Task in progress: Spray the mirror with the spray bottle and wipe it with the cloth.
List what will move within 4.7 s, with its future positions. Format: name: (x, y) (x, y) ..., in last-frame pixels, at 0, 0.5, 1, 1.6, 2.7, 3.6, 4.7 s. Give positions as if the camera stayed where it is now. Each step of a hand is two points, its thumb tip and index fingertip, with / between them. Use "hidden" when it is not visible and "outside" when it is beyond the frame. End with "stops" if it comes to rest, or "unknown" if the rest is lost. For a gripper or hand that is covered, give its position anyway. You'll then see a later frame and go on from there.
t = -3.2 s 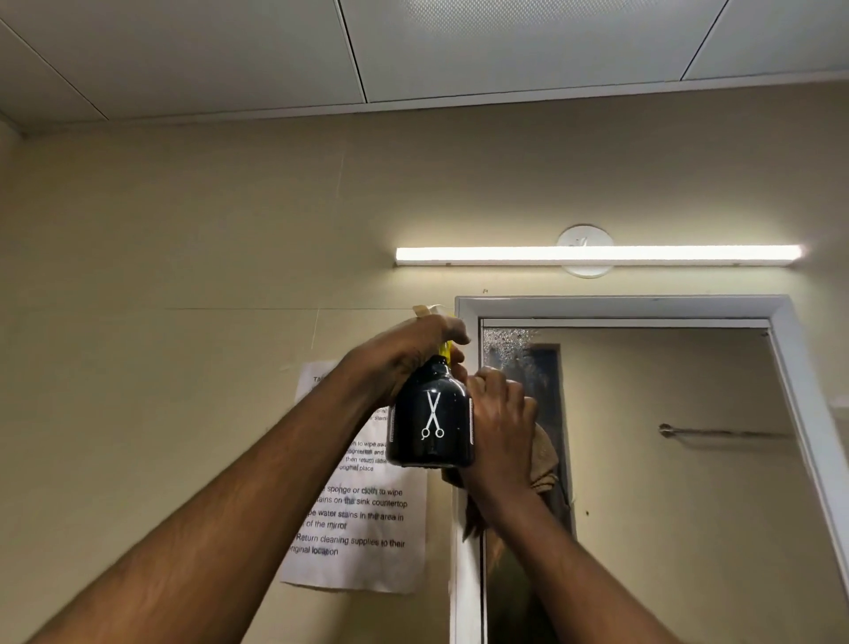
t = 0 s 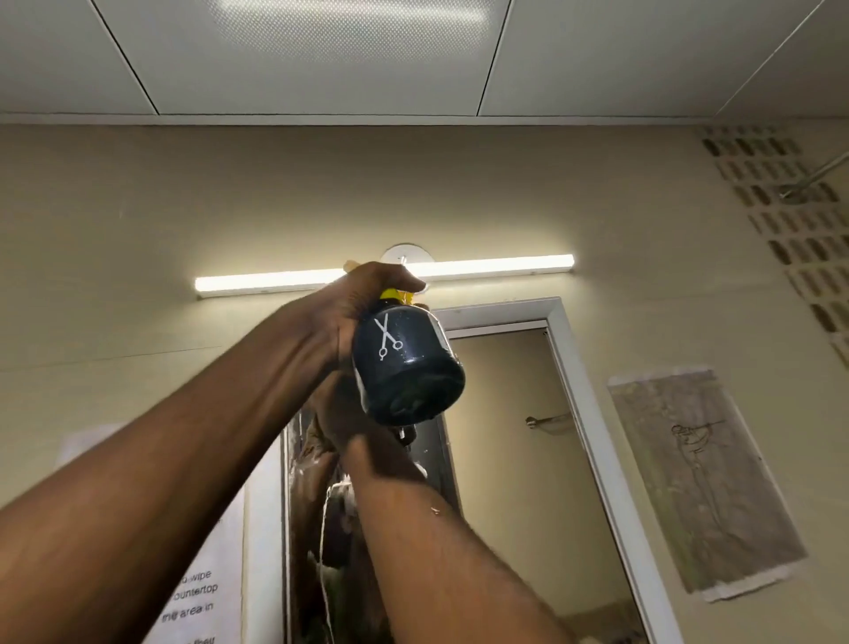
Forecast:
black spray bottle with yellow nozzle: (405, 352) (372, 394) (414, 394) (428, 391) (504, 379) (273, 410) outside
brown cloth: hidden (461, 351) (505, 354) (496, 356) (554, 343) (416, 366) (592, 640)
left hand: (429, 290)/(420, 310) (407, 332)/(402, 344) (441, 331)/(441, 342) (455, 333)/(455, 341) (528, 319)/(528, 330) (319, 330)/(324, 351) (494, 596)/(470, 593)

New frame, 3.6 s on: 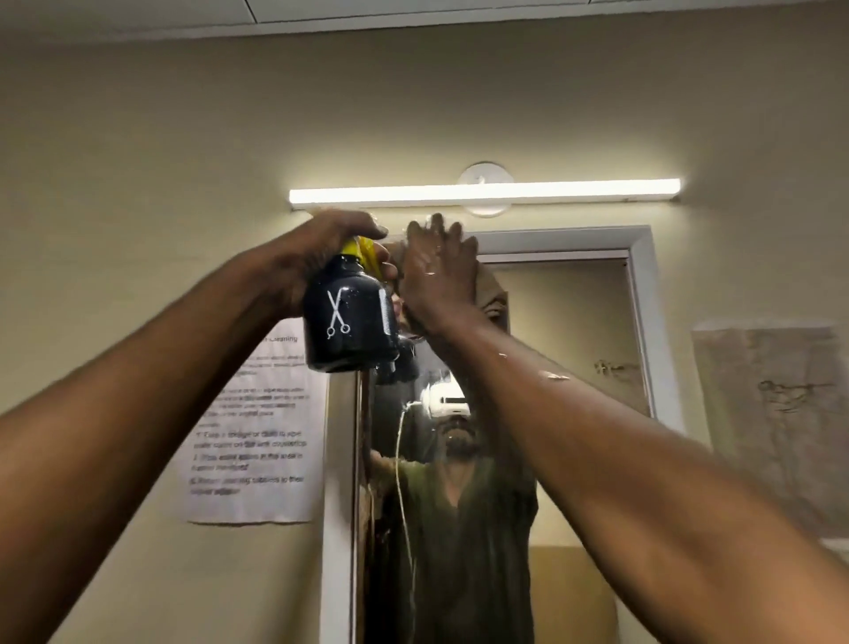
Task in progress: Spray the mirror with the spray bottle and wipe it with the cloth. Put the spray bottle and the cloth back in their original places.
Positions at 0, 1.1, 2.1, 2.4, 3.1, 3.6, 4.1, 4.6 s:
black spray bottle with yellow nozzle: (349, 305) (478, 584) outside outside outside outside hidden hidden
brown cloth: (480, 285) (611, 541) outside outside outside outside outside outside
left hand: (390, 238)/(394, 258) (514, 466)/(498, 468) outside outside outside outside outside outside
right hand: (407, 258)/(412, 224) (564, 457)/(566, 442) outside outside outside outside outside outside

